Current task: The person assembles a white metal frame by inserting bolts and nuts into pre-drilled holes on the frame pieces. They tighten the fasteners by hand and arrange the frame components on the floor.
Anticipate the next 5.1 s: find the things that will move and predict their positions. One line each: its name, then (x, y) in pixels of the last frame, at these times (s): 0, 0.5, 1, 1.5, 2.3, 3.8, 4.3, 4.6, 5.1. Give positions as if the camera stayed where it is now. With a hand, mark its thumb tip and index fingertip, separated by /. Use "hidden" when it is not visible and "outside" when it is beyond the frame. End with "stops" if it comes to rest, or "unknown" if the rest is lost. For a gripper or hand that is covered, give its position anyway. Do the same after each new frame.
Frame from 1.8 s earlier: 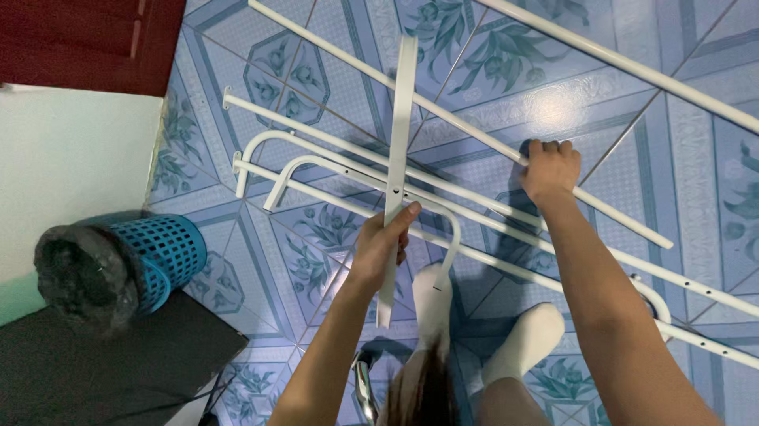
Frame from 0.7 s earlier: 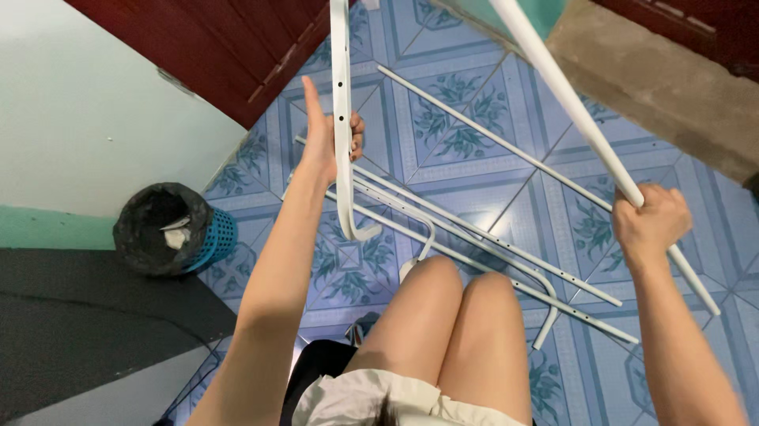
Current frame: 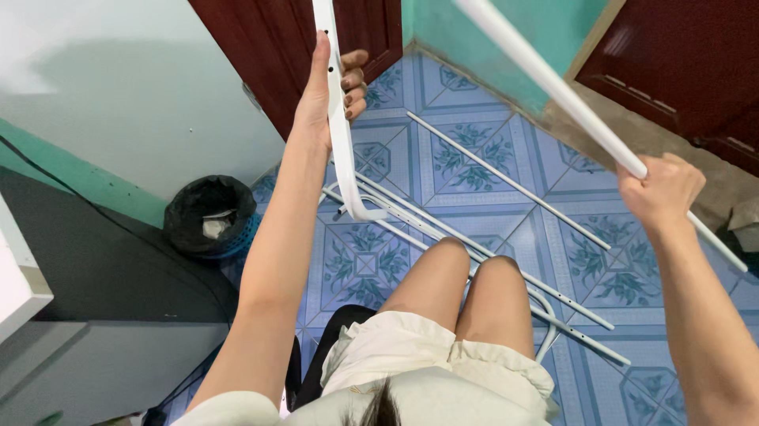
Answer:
white U-shaped square tube with holes: (328, 53) (304, 47) (350, 42) (523, 60) (580, 81) (557, 107) (549, 106) (554, 115) (547, 115)
straight white round rod: (629, 160) (518, 137) (453, 90) (552, 76) (586, 141) (557, 158) (524, 144) (527, 138) (528, 133)
left hand: (317, 37)/(358, 59) (309, 6)/(334, 6) (385, 6)/(390, 25) (541, 92)/(538, 89) (578, 144)/(574, 146) (548, 172)/(547, 158) (533, 165)/(526, 150) (544, 176)/(529, 172) (521, 163)/(539, 179)
right hand: (624, 162)/(629, 176) (577, 177)/(587, 190) (513, 163)/(548, 129) (535, 94)/(572, 50) (577, 138)/(576, 132) (545, 161)/(551, 151) (511, 133)/(537, 104) (519, 125)/(523, 117) (525, 122)/(520, 118)

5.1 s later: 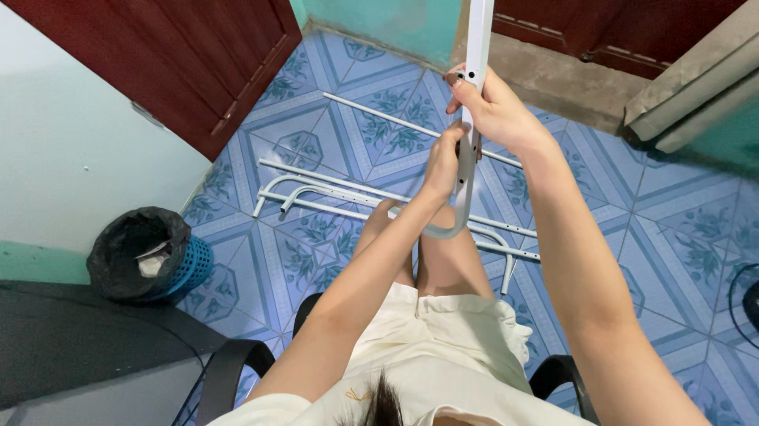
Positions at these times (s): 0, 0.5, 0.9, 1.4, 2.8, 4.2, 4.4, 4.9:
white U-shaped square tube with holes: (474, 75) (492, 69) (500, 78) (528, 95) (477, 110) (478, 110) (480, 112) (479, 101)
straight white round rod: (460, 95) (475, 85) (473, 92) (466, 84) (457, 79) (461, 76) (463, 76) (458, 70)
small silver bolt: hidden hidden hidden hidden (492, 111) hidden hidden (548, 83)
left hand: (458, 125)/(477, 139) (450, 113)/(460, 120) (467, 76)/(476, 115) (471, 66)/(475, 84) (466, 63)/(497, 57) (472, 63)/(518, 64) (469, 59)/(523, 61) (467, 58)/(509, 54)
right hand: (455, 84)/(451, 81) (471, 70)/(468, 72) (478, 84)/(474, 84) (514, 86)/(512, 65) (507, 105)/(509, 97) (493, 104)/(496, 84) (492, 102)/(500, 88) (558, 89)/(540, 86)

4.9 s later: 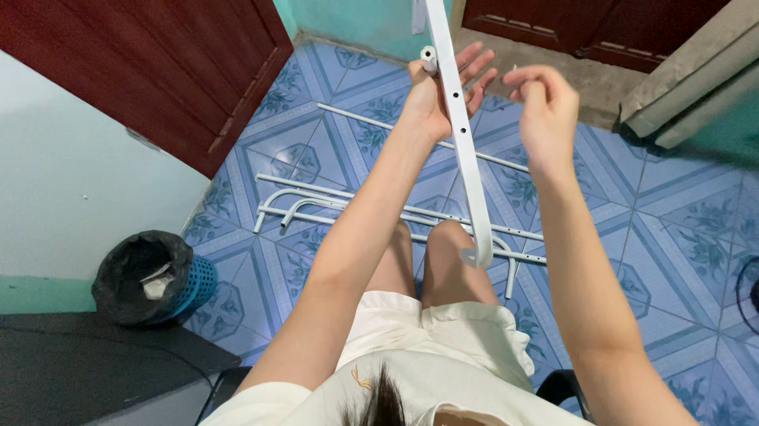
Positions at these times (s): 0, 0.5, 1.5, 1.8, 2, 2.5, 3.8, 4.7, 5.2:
white U-shaped square tube with holes: (453, 95) (471, 82) (457, 85) (462, 84) (462, 84) (467, 89) (478, 104) (498, 103) (511, 87)
straight white round rod: (429, 66) (441, 64) hidden hidden hidden hidden (461, 92) (472, 88) (469, 82)
small silver bolt: (515, 70) hidden hidden hidden hidden hidden hidden (505, 84) (519, 65)
small metal hex key: hidden hidden (450, 169) (452, 169) (449, 169) hidden hidden (522, 95) (521, 93)
left hand: (436, 54)/(477, 45) (445, 52)/(484, 52) (460, 49)/(464, 69) (459, 34)/(468, 68) (464, 42)/(469, 65) (452, 53)/(472, 77) (467, 68)/(492, 88) (482, 64)/(520, 77) (489, 46)/(519, 61)
right hand: (526, 75)/(508, 73) (474, 131)/(483, 137) (468, 163)/(446, 173) (471, 159)/(448, 169) (469, 160)/(444, 170) (533, 126)/(525, 110) (478, 90)/(478, 74) (493, 89)/(509, 78) (499, 74)/(514, 66)

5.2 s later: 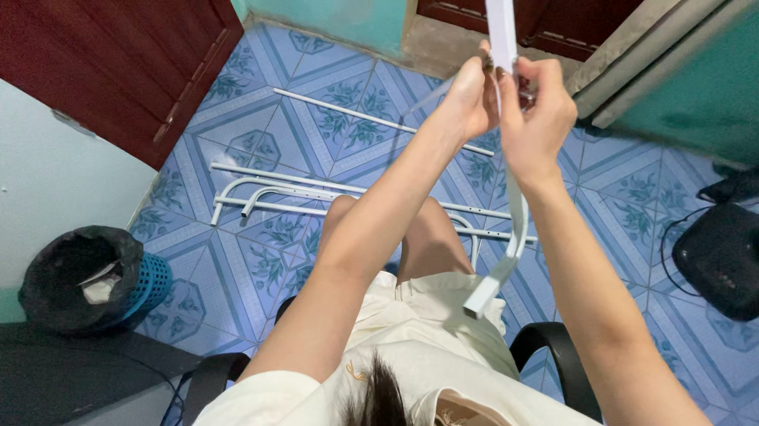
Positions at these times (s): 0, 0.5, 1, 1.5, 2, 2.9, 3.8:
white U-shaped square tube with holes: (508, 89) (527, 83) (525, 80) (515, 89) (491, 97) (484, 93) (478, 97)
small silver bolt: (524, 67) (539, 49) (533, 49) (519, 60) (495, 65) hidden (479, 56)
small metal hex key: (527, 95) (556, 77) (553, 75) (532, 81) hidden hidden (497, 53)
left hand: (482, 46)/(512, 64) (488, 36)/(515, 73) (491, 37)/(522, 71) (504, 64)/(534, 72) (481, 65)/(507, 70) (472, 53)/(499, 60) (475, 60)/(489, 68)
right hand: (506, 74)/(522, 67) (532, 55)/(541, 58) (524, 55)/(539, 60) (513, 67)/(527, 71) (487, 71)/(508, 70) (490, 59)/(503, 62) (516, 52)/(513, 46)

